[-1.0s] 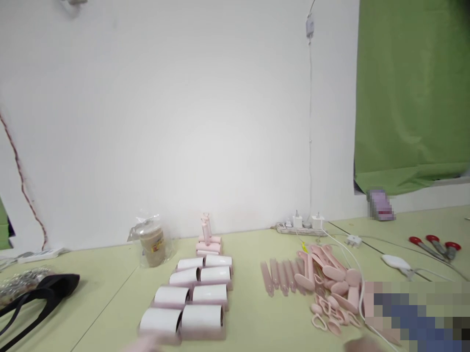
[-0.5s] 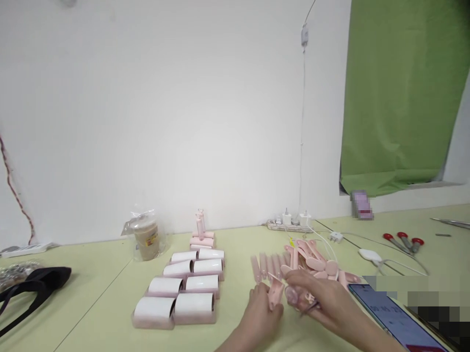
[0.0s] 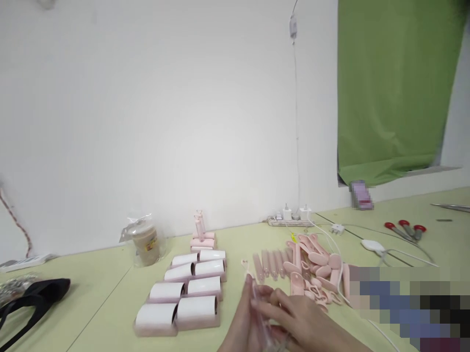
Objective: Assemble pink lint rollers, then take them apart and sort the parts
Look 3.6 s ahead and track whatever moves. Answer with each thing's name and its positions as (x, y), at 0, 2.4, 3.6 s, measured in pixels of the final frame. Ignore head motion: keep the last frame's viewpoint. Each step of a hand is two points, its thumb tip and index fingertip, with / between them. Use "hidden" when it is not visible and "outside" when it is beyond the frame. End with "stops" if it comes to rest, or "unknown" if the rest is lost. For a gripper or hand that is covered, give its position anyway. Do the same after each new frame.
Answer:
small metal scissors: (270, 330) (317, 298) hidden
pink lint roller frame: (203, 244) (203, 244) (229, 231)
translucent pink handle grip: (263, 330) (256, 267) (253, 270)
left hand: (250, 273)/(272, 294) (257, 262)/(251, 258) (226, 223)/(221, 224)
right hand: (279, 326)/(260, 310) (327, 307)/(315, 296) unknown

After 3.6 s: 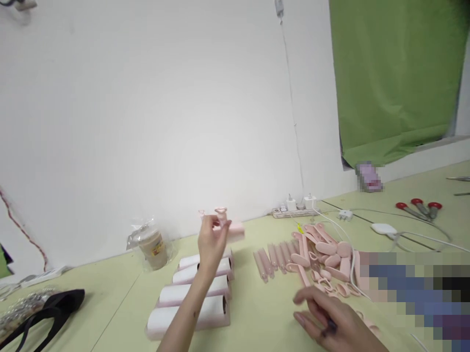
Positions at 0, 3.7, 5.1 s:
pink lint roller frame: (229, 231) hidden outside
white adhesive roll: hidden outside (254, 289)
left hand: (226, 222)/(222, 223) outside (259, 297)/(251, 281)

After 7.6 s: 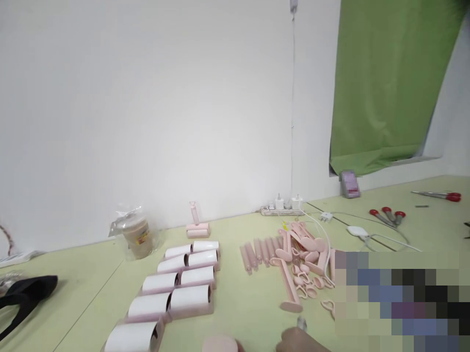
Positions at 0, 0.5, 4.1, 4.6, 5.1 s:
small metal scissors: (286, 310) (315, 258) hidden hidden hidden
pink lint roller frame: (245, 322) (253, 298) hidden hidden hidden
pink lint roller frame: (198, 230) (198, 230) (198, 230) (197, 232) (251, 284)

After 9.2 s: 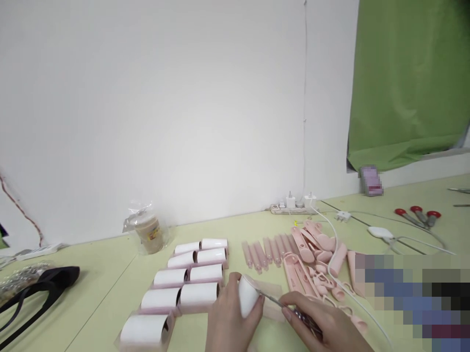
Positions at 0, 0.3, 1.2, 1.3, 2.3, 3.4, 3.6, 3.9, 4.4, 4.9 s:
small metal scissors: hidden (289, 312) hidden hidden hidden hidden hidden (318, 297) (274, 309) (279, 299)
pink lint roller frame: hidden outside outside outside outside hidden hidden (268, 305) (261, 302) (261, 304)
white adhesive roll: (248, 295) (248, 301) (250, 252) (249, 250) (224, 316) (188, 322) stops
translucent roller cover: (269, 302) (269, 302) (269, 302) (269, 302) (225, 333) hidden hidden (189, 340) stops
left hand: (254, 295)/(246, 284) (253, 304)/(247, 295) (260, 251)/(253, 243) (258, 249)/(250, 240) (226, 337)/(232, 295) (238, 283)/(246, 282) unknown

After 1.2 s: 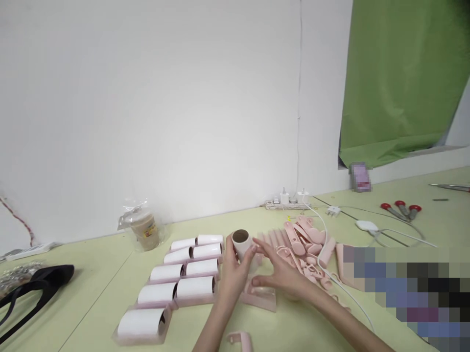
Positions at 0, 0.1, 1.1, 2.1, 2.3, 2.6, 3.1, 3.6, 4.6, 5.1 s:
small metal scissors: hidden hidden hidden hidden hidden (306, 285) (266, 298) (270, 289) (340, 240) (299, 251)
pink lint roller frame: (244, 341) (244, 341) (244, 341) hidden hidden (261, 295) (254, 292) (253, 293) hidden hidden
white adhesive roll: (243, 245) (243, 244) (218, 306) (184, 314) stops
translucent roller cover: (261, 297) (261, 297) (219, 322) hidden hidden (186, 331) stops
translucent pink handle grip: hidden hidden hidden hidden hidden hidden (259, 320) (259, 313) (259, 300) (245, 248)
left hand: (253, 245)/(247, 237) (251, 243)/(244, 234) (221, 325)/(226, 286) (232, 275)/(240, 274) unknown
right hand: (252, 274)/(250, 242) (249, 279)/(246, 255) (283, 264)/(290, 278) unknown

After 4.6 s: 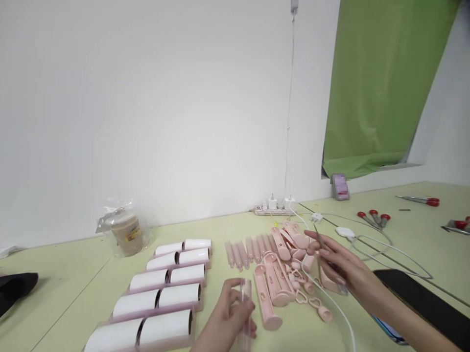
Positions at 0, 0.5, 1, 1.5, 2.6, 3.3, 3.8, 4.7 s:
small metal scissors: (323, 246) (286, 256) hidden hidden hidden hidden hidden hidden
white adhesive roll: (114, 338) (114, 338) (114, 338) (114, 338) (114, 338) (114, 338) (108, 342) (184, 325)
white adhesive roll: (166, 328) (166, 328) (166, 328) (166, 328) (166, 328) (166, 328) (166, 328) (238, 303)
translucent roller cover: outside outside outside outside outside outside outside (188, 338)
translucent roller cover: (167, 344) (167, 344) (167, 344) (167, 344) (167, 344) (167, 344) (167, 344) (235, 318)
translucent pink handle grip: (245, 308) (233, 254) (234, 253) (230, 254) (225, 256) stops
blue smartphone: (378, 315) (378, 315) (378, 315) (378, 315) (372, 298) stops
left hand: (248, 299)/(243, 289) (229, 257)/(224, 240) (229, 254)/(225, 242) (233, 251)/(227, 245) (279, 328)/(260, 274) unknown
right hand: (317, 247)/(302, 230) (288, 261)/(275, 260) (316, 258)/(304, 262) (352, 265)/(337, 253) (380, 320)/(382, 299) (335, 231)/(335, 231) (312, 225)/(309, 224) (240, 317)/(235, 277)

